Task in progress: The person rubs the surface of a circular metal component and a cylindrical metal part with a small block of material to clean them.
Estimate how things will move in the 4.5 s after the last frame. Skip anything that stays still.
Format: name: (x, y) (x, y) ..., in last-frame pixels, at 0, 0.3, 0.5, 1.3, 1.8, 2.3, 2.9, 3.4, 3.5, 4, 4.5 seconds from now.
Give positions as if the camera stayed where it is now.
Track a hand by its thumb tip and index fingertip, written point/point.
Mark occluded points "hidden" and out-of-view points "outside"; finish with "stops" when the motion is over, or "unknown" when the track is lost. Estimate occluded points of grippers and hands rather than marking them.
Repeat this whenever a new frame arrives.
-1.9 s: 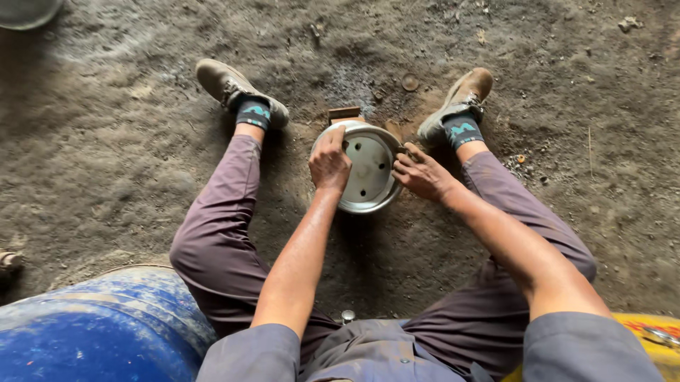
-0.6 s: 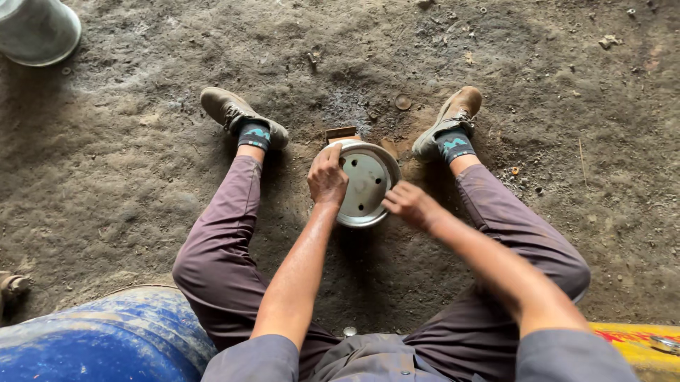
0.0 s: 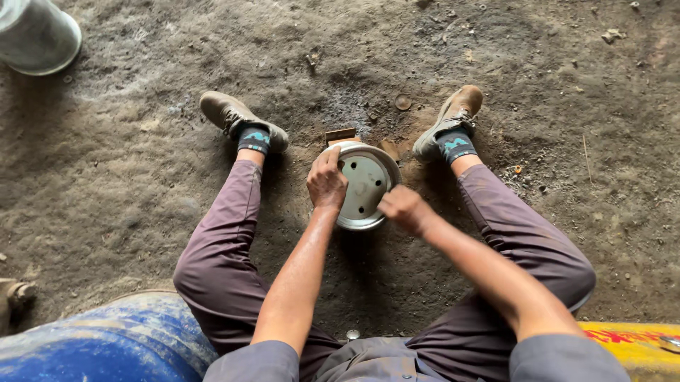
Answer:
small dark sandpaper piece: (382, 206) (384, 208) (372, 223) (370, 225) (383, 193) (380, 173) (348, 168) (368, 163) (376, 168) (375, 165) (365, 164)
left hand: (335, 165)/(337, 147) (335, 165)/(338, 146) (336, 165)/(338, 148) (333, 164)/(336, 147) (332, 165)/(336, 146) (336, 159)/(338, 145) (326, 150)/(342, 145) (320, 154)/(339, 148) (323, 156)/(339, 148) (329, 151)/(340, 148) (329, 150)/(339, 147)
right hand: (389, 205)/(386, 205) (389, 210)/(383, 208) (381, 227)/(376, 219) (382, 222)/(374, 219) (386, 199)/(384, 200) (383, 181)/(375, 172) (360, 174)/(353, 166) (373, 173)/(364, 161) (379, 178)/(372, 164) (379, 183)/(371, 169) (372, 177)/(365, 163)

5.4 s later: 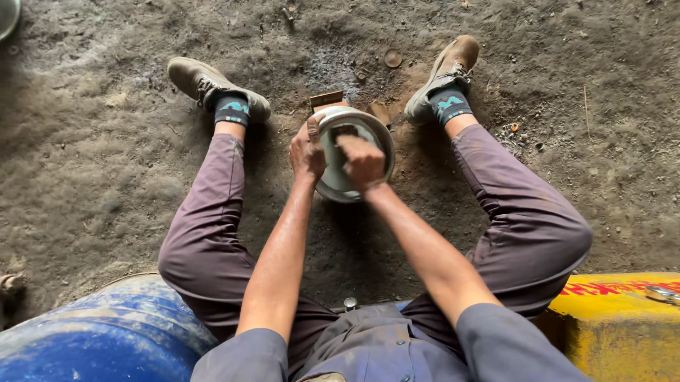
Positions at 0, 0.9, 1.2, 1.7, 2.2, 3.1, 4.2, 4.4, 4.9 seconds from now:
small dark sandpaper piece: (342, 135) (346, 132) (343, 133) (338, 140) (344, 136) (356, 132) (352, 170) (354, 179) (412, 145)
left hand: (309, 118)/(322, 114) (312, 118)/(321, 114) (312, 119)/(321, 115) (313, 120)/(321, 115) (313, 122)/(321, 116) (315, 122)/(321, 117) (302, 119)/(318, 116) (292, 122)/(316, 117) (253, 98)/(288, 80)
right hand: (355, 146)/(345, 132) (350, 151)/(341, 135) (355, 144)/(347, 129) (347, 139)/(342, 133) (352, 137)/(344, 131) (357, 135)/(354, 124) (364, 169)/(352, 174) (360, 182)/(351, 175) (412, 142)/(410, 137)

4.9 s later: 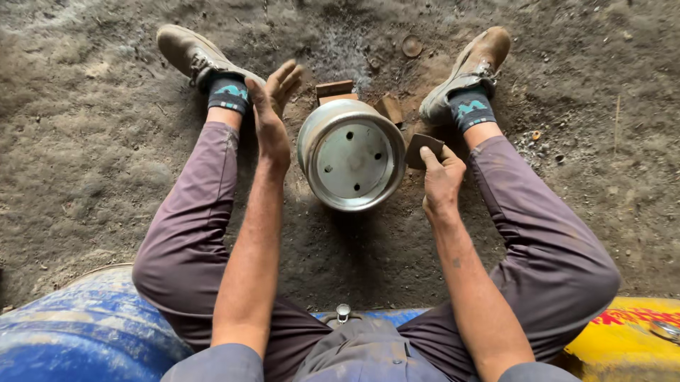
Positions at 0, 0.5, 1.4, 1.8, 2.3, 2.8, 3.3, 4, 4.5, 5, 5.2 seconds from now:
cylindrical metal pot with four holes: (352, 155) (353, 153) (394, 214) (389, 196) (354, 175) (348, 152) stops
small dark sandpaper piece: (423, 151) (419, 141) (451, 195) (448, 187) (378, 173) (408, 145) (386, 137) (306, 130) (387, 132) (375, 118) (399, 172)
left hand: (246, 90)/(289, 66) (344, 98)/(340, 96) (395, 179)/(384, 181) (371, 155)/(365, 167) (354, 130)/(340, 117) (335, 139)/(313, 113) (366, 168)/(337, 125) (365, 176)/(348, 144) (362, 175)/(349, 137) (363, 174)/(353, 138) (365, 173)/(355, 137)
right hand: (423, 148)/(421, 141) (419, 139)/(417, 132) (454, 194)/(454, 188) (452, 186)/(446, 179) (383, 173)/(373, 166) (411, 147)/(413, 135) (382, 136)/(391, 118) (313, 132)/(301, 129) (385, 131)/(388, 118) (372, 125)/(369, 107) (390, 165)/(399, 159)

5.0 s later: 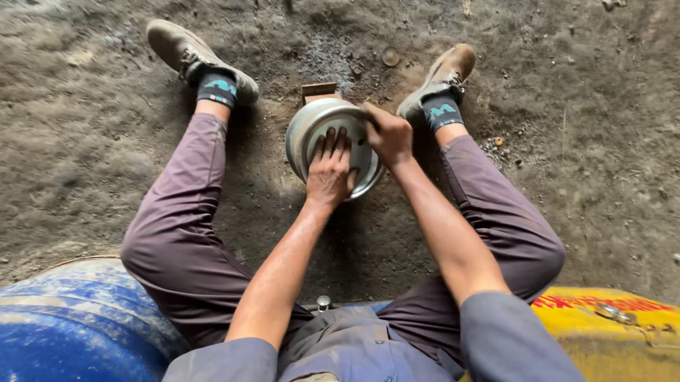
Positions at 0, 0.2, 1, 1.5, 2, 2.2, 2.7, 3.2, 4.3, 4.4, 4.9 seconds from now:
small dark sandpaper piece: (369, 119) (388, 172) (381, 183) (382, 181) (388, 171) (386, 137) (388, 149) (391, 151) (387, 147) (386, 164) (388, 165)
right hand: (365, 125)/(363, 108) (379, 164)/(387, 159) (373, 175)/(410, 160) (374, 173)/(420, 150) (379, 160)/(424, 139) (379, 133)/(413, 98) (379, 142)/(425, 118) (379, 143)/(425, 121) (377, 149)/(418, 120) (376, 163)/(418, 139) (379, 166)/(418, 141)

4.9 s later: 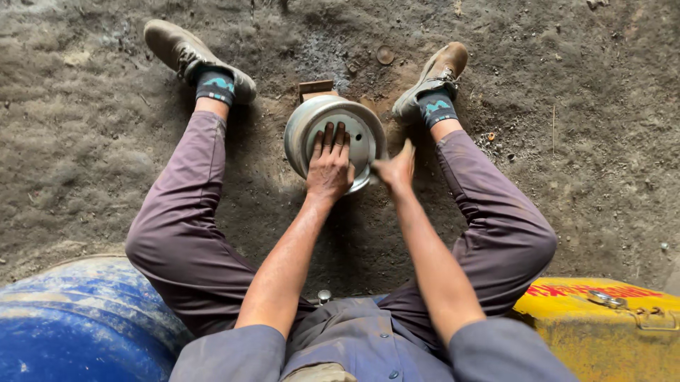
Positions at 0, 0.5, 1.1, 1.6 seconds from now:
right hand: (372, 163)/(410, 139) (376, 159)/(414, 128) (374, 162)/(410, 143) (368, 164)/(401, 161)

